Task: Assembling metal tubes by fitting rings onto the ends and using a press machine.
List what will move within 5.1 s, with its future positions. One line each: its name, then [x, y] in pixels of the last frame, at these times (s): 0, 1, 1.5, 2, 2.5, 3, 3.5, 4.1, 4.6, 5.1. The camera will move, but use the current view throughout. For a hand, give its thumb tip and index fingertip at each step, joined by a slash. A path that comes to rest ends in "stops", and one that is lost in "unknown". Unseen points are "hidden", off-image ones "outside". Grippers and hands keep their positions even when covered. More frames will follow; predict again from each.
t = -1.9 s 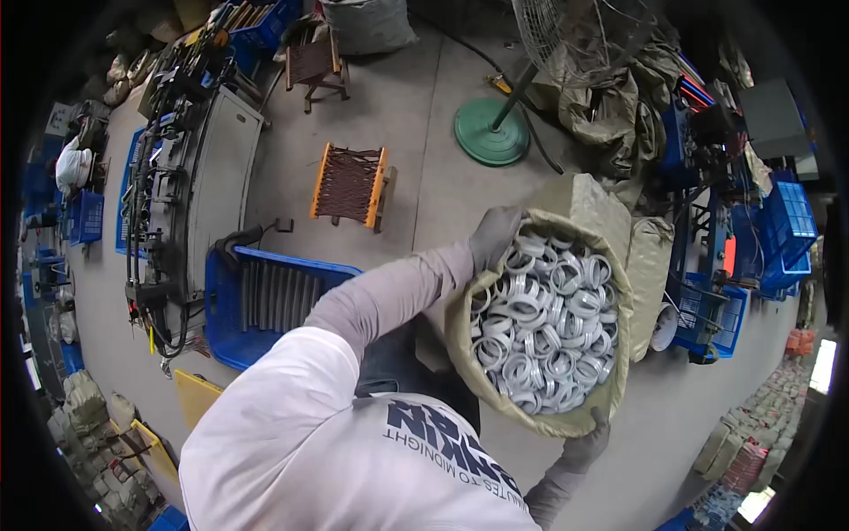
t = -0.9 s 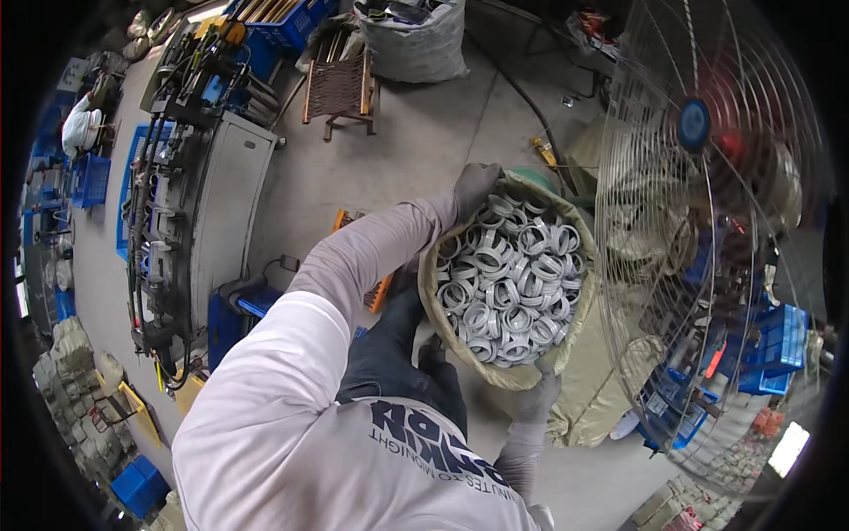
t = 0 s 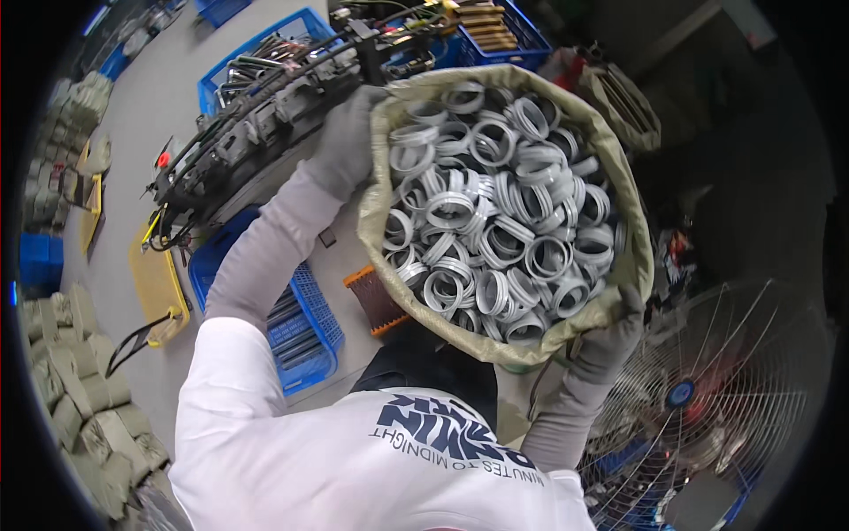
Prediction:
woven sack of grey rings: [504, 215] [349, 247] [393, 275] [436, 281] [520, 278] [502, 278] [475, 267] [490, 268] [483, 262] [501, 249]
left hand: [388, 117]/[386, 92] [243, 228]/[236, 215] [299, 283]/[281, 265] [333, 273]/[330, 267] [447, 259]/[450, 263] [410, 261]/[419, 257] [373, 261]/[363, 260] [405, 215]/[405, 217] [376, 224]/[362, 232] [424, 323]/[424, 314]
right hand: [594, 303]/[621, 285] [432, 228]/[435, 225] [493, 260]/[492, 256] [537, 270]/[537, 266] [603, 281]/[601, 270] [589, 272]/[588, 270] [577, 256]/[597, 245] [557, 211]/[557, 210] [591, 217]/[600, 216] [559, 323]/[558, 317]

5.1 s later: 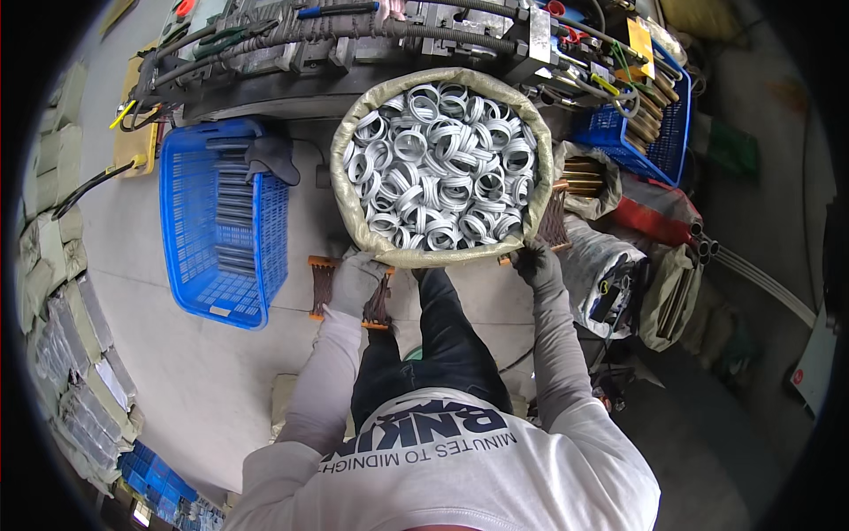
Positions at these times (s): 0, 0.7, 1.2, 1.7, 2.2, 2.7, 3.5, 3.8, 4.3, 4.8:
woven sack of grey rings: [442, 169] [423, 158] [518, 72] stops
orange folding stool with woven seat: [340, 291] [340, 291] [340, 291] [340, 291] [367, 311] [376, 318] [368, 333] [370, 281] [442, 276] [442, 276]
brown folding stool with woven seat: [550, 223] [550, 223] [550, 223] [550, 223] [550, 223] hidden hidden hidden [623, 195] [620, 150]
left hand: [367, 253]/[366, 243] [402, 268]/[398, 264] [303, 260]/[308, 251] [380, 297]/[383, 288] [410, 269]/[418, 259] [375, 298]/[378, 283] [332, 197]/[328, 180] [351, 122]/[348, 109] unknown
right hand: [514, 244]/[513, 235] [484, 249]/[484, 241] [451, 228]/[456, 220] [513, 218]/[509, 213] [554, 261]/[551, 259] [393, 319]/[390, 307] [385, 337]/[378, 321] [388, 269]/[376, 254] [621, 183]/[619, 178] [637, 131]/[638, 139]

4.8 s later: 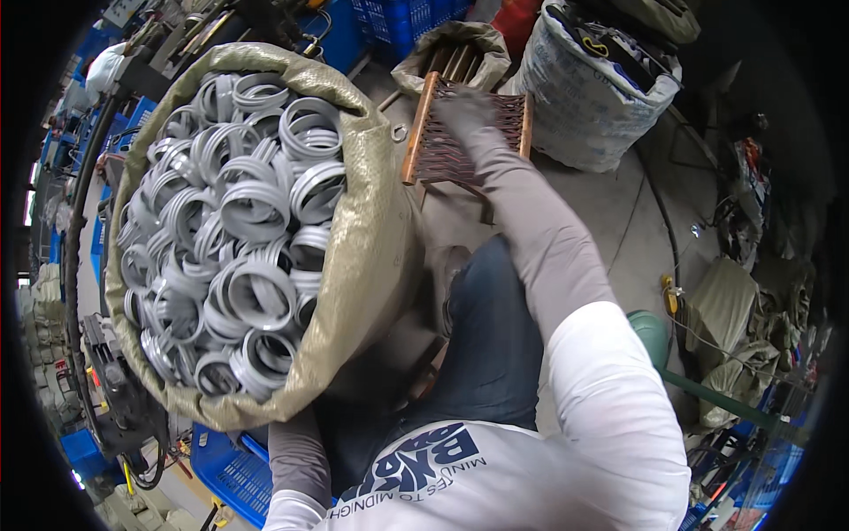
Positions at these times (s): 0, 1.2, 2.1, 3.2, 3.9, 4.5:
brown folding stool with woven seat: [464, 137] [511, 148] [535, 146] [544, 204] stops
grey cloth pad: [185, 470] [185, 470] [185, 470] [185, 470] [185, 470] [223, 511]
right hand: [460, 95]/[479, 94] [533, 195]/[536, 197] [320, 144]/[318, 146] [345, 343]/[328, 292] [307, 505]/[304, 495] [216, 513]/[197, 497]

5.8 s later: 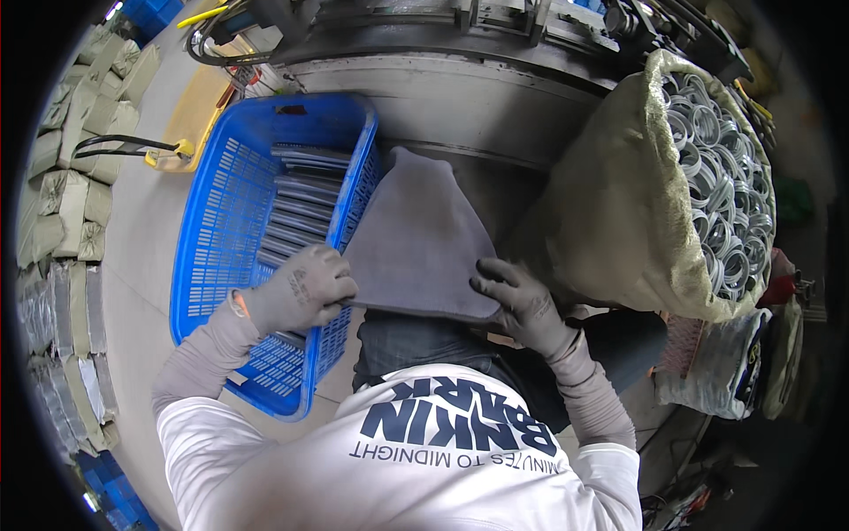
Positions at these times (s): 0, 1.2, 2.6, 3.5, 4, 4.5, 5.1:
grey cloth pad: [418, 242] [391, 265] stops
shiny metal tube: hidden [249, 288] [451, 152] [475, 173] [474, 180] [477, 187] [482, 187]
grey plastic ring: hidden hidden hidden [764, 243] [656, 199] [593, 194] [590, 188]
left hand: [336, 305]/[345, 289] [292, 313]/[290, 305] [455, 171]/[472, 123] [479, 199]/[503, 141] [475, 204]/[503, 148] [477, 212]/[505, 158] [487, 208]/[505, 170]
right hand: [500, 302]/[477, 279] [438, 257]/[441, 246] [703, 262]/[711, 233] [792, 270]/[777, 198] [679, 213]/[669, 169] [612, 184]/[582, 161] [607, 175]/[583, 157]

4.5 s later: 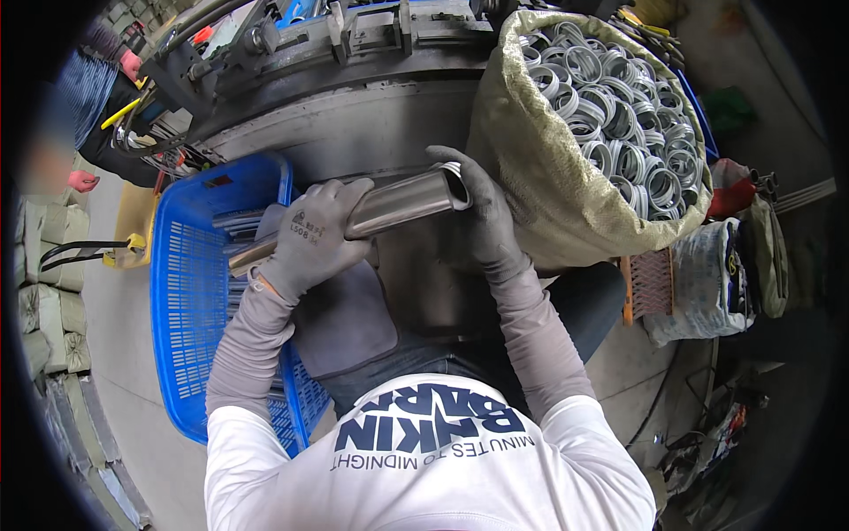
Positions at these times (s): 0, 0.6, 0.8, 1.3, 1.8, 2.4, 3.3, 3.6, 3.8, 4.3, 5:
shiny metal tube: [352, 216] [361, 214] [365, 211] [351, 153] [246, 102] [284, 238] [329, 202] [344, 202] [344, 197] [353, 196] [364, 197]
grey plastic ring: [455, 185] [458, 179] [459, 178] [481, 169] [328, 203] [202, 297] [225, 271] [235, 264] [229, 282] [234, 277] [235, 244]
left hand: [360, 239]/[368, 182] [372, 231]/[378, 192] [374, 230]/[379, 191] [388, 250]/[368, 206] [273, 123]/[257, 83] [305, 261]/[298, 203] [323, 230]/[324, 180] [334, 230]/[339, 181] [332, 231]/[337, 175] [339, 229]/[343, 173] [351, 220]/[360, 179]
right hand: [468, 167]/[437, 158] [468, 160]/[445, 152] [470, 159]/[446, 153] [484, 148]/[470, 142] [652, 166]/[680, 134] [700, 209]/[708, 166] [508, 137]/[457, 133] [480, 143]/[452, 143] [494, 144]/[460, 133] [499, 142]/[459, 133] [481, 147]/[455, 143]

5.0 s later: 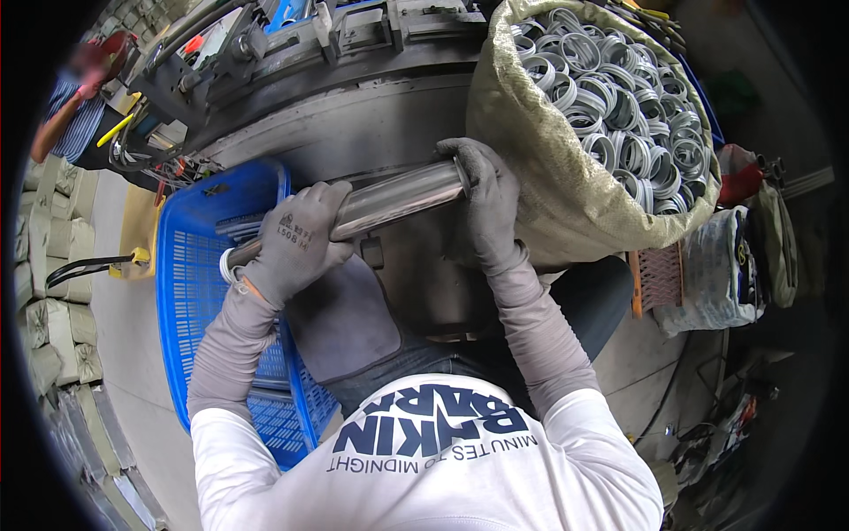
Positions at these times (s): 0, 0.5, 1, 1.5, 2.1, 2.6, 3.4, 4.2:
shiny metal tube: [352, 212] [346, 205] [323, 14] outside [360, 4] stops
grey plastic ring: [228, 265] [233, 256] [199, 57] [261, 17] hidden hidden hidden [261, 25]
grey plastic ring: [463, 177] [453, 164] outside outside hidden hidden hidden outside
shiny metal tube: hidden hidden hidden hidden hidden hidden [229, 327] [300, 215]
left hand: [342, 233]/[348, 192] [347, 233]/[351, 184] [327, 21]/outside [360, 4]/outside [299, 227]/[283, 193] [223, 315]/[218, 308] [261, 315]/[263, 308] [309, 234]/[304, 190]
right hand: [470, 152]/[444, 149] [464, 147]/[440, 146] [461, 230]/[457, 210] [472, 236]/[463, 221] [481, 274]/[476, 261] [429, 288]/[422, 273] [390, 242]/[387, 232] [586, 120]/[572, 96]

